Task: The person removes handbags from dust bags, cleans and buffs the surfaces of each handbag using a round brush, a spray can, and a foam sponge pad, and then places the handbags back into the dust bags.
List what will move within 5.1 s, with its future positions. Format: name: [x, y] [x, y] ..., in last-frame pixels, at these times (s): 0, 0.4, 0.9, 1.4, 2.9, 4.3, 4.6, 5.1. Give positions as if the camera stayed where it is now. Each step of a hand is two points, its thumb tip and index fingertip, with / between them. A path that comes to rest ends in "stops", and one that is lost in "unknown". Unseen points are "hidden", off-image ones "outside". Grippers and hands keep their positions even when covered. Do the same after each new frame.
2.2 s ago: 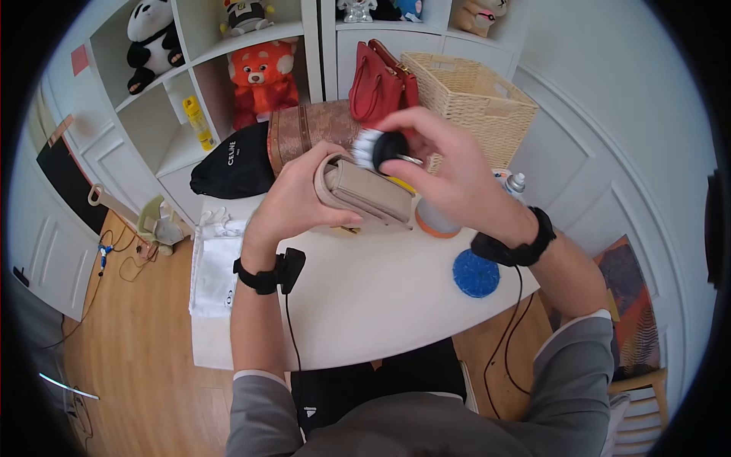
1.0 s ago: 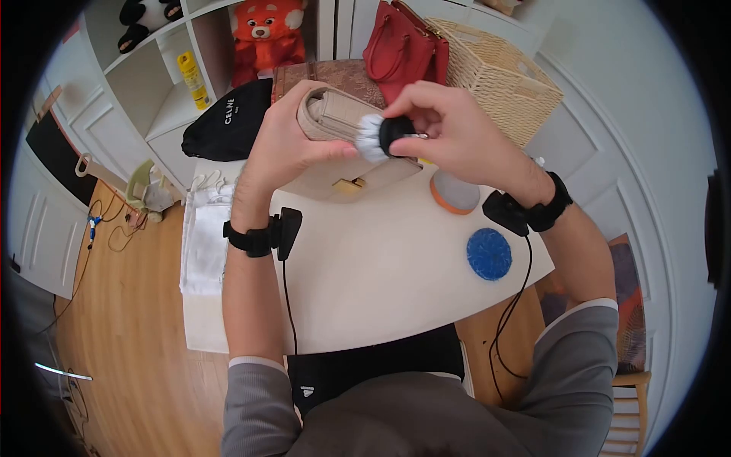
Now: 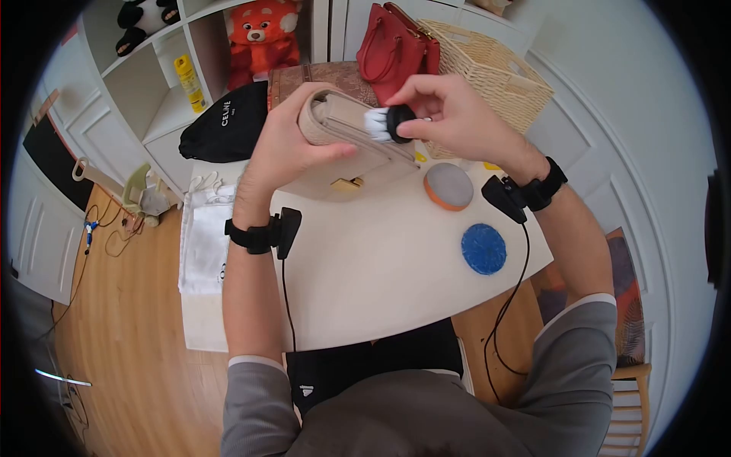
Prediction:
beige leather handbag with gold clasp: [354, 149] [337, 138] [373, 149] [370, 163] [320, 162] [355, 180] [328, 166] [349, 172]
round black brush with white bristles: [392, 123] [448, 166] [436, 177] [415, 194] [411, 232] [360, 125] [393, 217] [382, 154]
left hand: [356, 152]/[341, 94] [330, 125]/[311, 87] [359, 134]/[344, 95] [358, 179]/[360, 109] [287, 122]/[282, 96] [335, 104]/[333, 92] [298, 95]/[295, 90] [334, 105]/[323, 91]
right hand: [403, 130]/[391, 109] [449, 173]/[444, 155] [436, 186]/[432, 166] [417, 205]/[408, 159] [412, 237]/[406, 218] [363, 139]/[368, 110] [398, 233]/[397, 209] [389, 167]/[396, 133]

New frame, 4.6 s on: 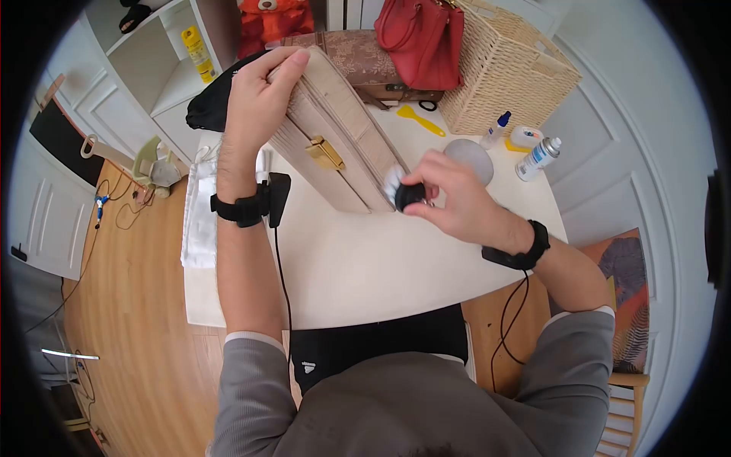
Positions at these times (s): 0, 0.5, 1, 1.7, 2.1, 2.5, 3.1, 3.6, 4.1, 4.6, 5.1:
beige leather handbag with gold clasp: [337, 135] [358, 141] [335, 134] [334, 147] [310, 157] [319, 145] [323, 132] [359, 155] [333, 142] [337, 133] [343, 117]
round black brush with white bristles: [405, 193] [396, 122] [426, 218] [417, 207] [414, 192] [415, 207] [425, 175] [392, 143] [410, 129] [423, 156] [452, 161]
left hand: [304, 58]/[302, 54] [342, 67]/[332, 54] [283, 50]/[289, 58] [278, 89]/[297, 83] [403, 157]/[387, 156] [413, 127]/[400, 131] [417, 144]/[395, 130] [376, 95]/[371, 111] [311, 65]/[333, 89] [314, 68]/[329, 83] [265, 54]/[306, 72]
right hand: [410, 210]/[410, 184] [402, 136]/[412, 100] [422, 230]/[418, 207] [418, 222]/[409, 186] [412, 205]/[410, 170] [414, 222]/[404, 166] [422, 190]/[426, 144] [398, 167]/[405, 130] [412, 154]/[425, 119] [427, 175]/[434, 145] [448, 176]/[450, 154]

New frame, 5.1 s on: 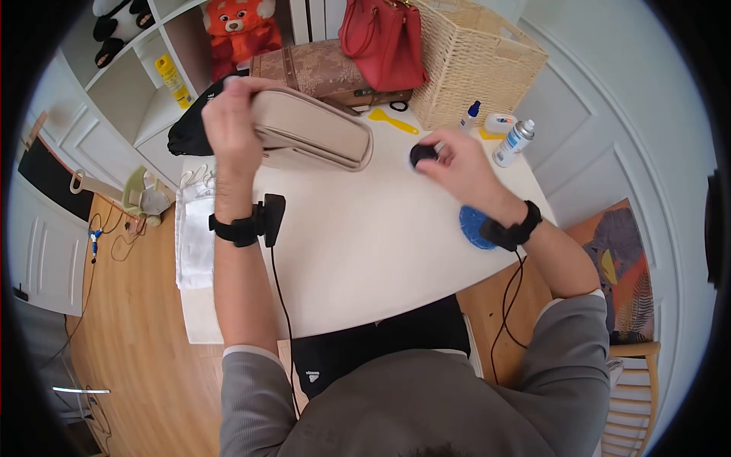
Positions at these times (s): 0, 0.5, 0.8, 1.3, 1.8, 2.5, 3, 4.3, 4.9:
beige leather handbag with gold clasp: [308, 129] [305, 125] [319, 120] [339, 170] [341, 181] [345, 185] [336, 188] [333, 181] [329, 180]
round black brush with white bristles: [423, 157] [391, 138] stops
round orange and gray foam sponge pad: [446, 156] [446, 156] [446, 156] [446, 156] [446, 156] [446, 156] [446, 156] [432, 147] [423, 151]
left hand: [229, 80]/[271, 91] [199, 96]/[244, 77] [225, 103]/[255, 82] [253, 93]/[271, 93] [304, 198]/[306, 149] [306, 192]/[295, 163] [313, 194]/[296, 161] [271, 222]/[252, 187] [271, 218]/[259, 188]
right hand: [421, 172]/[420, 150] [388, 140]/[388, 129] [374, 130]/[376, 103] [371, 185]/[359, 145] [360, 190]/[342, 155] [349, 190]/[356, 153] [350, 190]/[356, 153] [428, 177]/[439, 153] [424, 174]/[436, 152]

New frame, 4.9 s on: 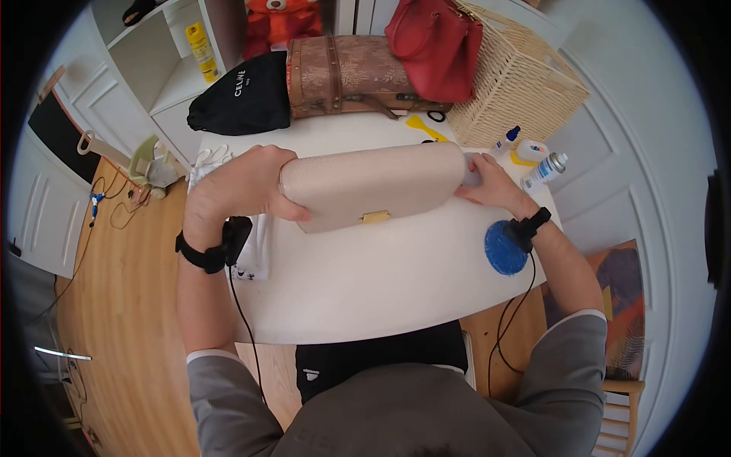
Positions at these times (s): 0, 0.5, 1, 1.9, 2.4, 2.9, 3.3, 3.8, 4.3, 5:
beige leather handbag with gold clasp: [371, 186] [375, 191] [374, 188] [358, 192] [359, 191] [366, 188] [369, 184] [374, 182] [374, 181] [367, 184]
round black brush with white bristles: [428, 142] [428, 142] [427, 145] [316, 126] [348, 140] [407, 136] [451, 153] [441, 138] [452, 142] [452, 142]
round orange and gray foam sponge pad: [471, 173] [478, 186] [478, 186] [478, 186] [478, 186] [478, 186] [478, 186] [478, 186] [478, 186] [463, 137]
left hand: [303, 218]/[291, 181] [299, 230]/[287, 187] [302, 224]/[287, 182] [305, 215]/[298, 182] [303, 215]/[294, 178] [304, 213]/[293, 177] [307, 209]/[295, 174] [305, 216]/[293, 179] [308, 213]/[292, 178] [306, 205]/[300, 149]
right hand: [457, 191]/[470, 171] [444, 148]/[440, 123] [424, 157]/[420, 145] [314, 136]/[311, 111] [348, 153]/[338, 123] [398, 152]/[395, 123] [449, 161]/[449, 133] [434, 155]/[433, 141] [468, 161]/[478, 146] [459, 164]/[467, 113]

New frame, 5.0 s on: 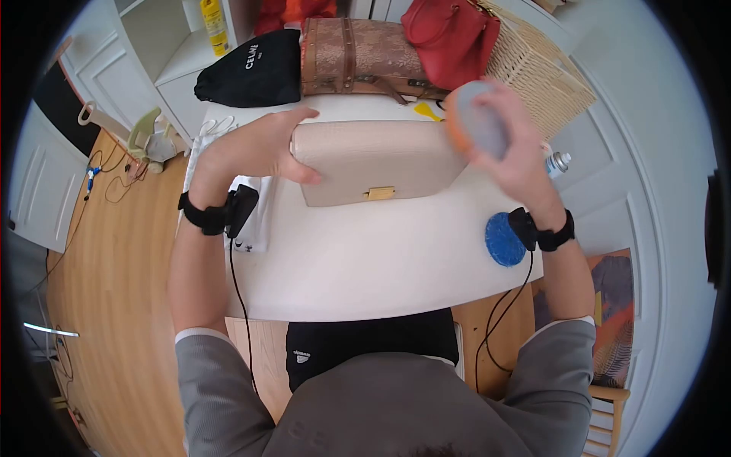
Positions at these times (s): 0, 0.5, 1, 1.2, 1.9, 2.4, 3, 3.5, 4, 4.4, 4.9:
beige leather handbag with gold clasp: [377, 160] [410, 149] [366, 160] [369, 160] [407, 151] [378, 160] [412, 140] [379, 135] [370, 137] [367, 135] [371, 141]
round orange and gray foam sponge pad: [476, 121] [292, 151] [420, 138] [451, 140] [304, 136] [424, 131] [353, 143] [334, 184] [351, 215] [356, 216] [362, 192]
left hand: [314, 176]/[312, 121] [296, 185]/[316, 138] [306, 188]/[313, 153] [307, 188]/[312, 154] [301, 187]/[312, 134] [320, 191]/[357, 111] [296, 91]/[339, 116] [324, 77]/[341, 100] [342, 105]/[332, 97] [344, 104]/[331, 104] [346, 127]/[336, 105]
right hand: [470, 147]/[482, 99] [291, 197]/[280, 122] [412, 168]/[403, 106] [432, 170]/[431, 107] [300, 168]/[298, 114] [410, 151]/[414, 99] [338, 182]/[343, 110] [334, 205]/[313, 178] [367, 240]/[339, 217] [376, 257]/[340, 228] [363, 220]/[355, 199]

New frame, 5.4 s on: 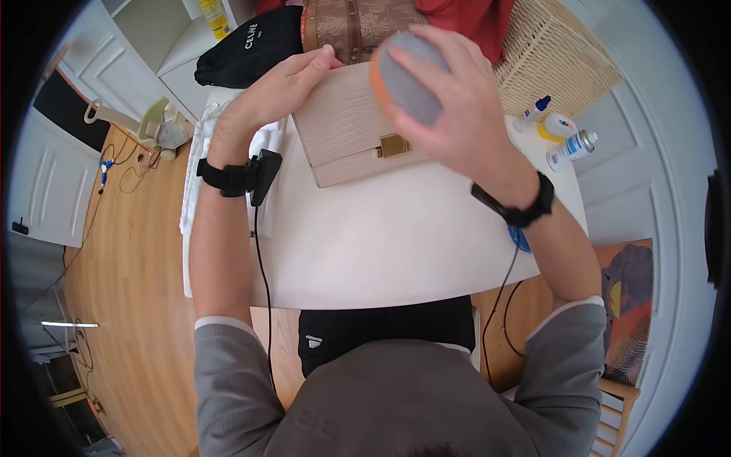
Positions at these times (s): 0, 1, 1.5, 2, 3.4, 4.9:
beige leather handbag with gold clasp: [371, 120] [376, 121] [382, 117] [383, 121] [381, 115] [384, 138]
round orange and gray foam sponge pad: [408, 80] [432, 93] [441, 191] [457, 87] [442, 154] [395, 79]
left hand: [334, 55]/[337, 73] [354, 86]/[339, 73] [352, 84]/[336, 70] [356, 91]/[343, 71] [350, 84]/[333, 69] [354, 118]/[354, 71]
right hand: [398, 111]/[394, 63] [425, 117]/[420, 73] [447, 210]/[435, 180] [445, 105]/[449, 69] [439, 181]/[434, 146] [376, 100]/[382, 63]

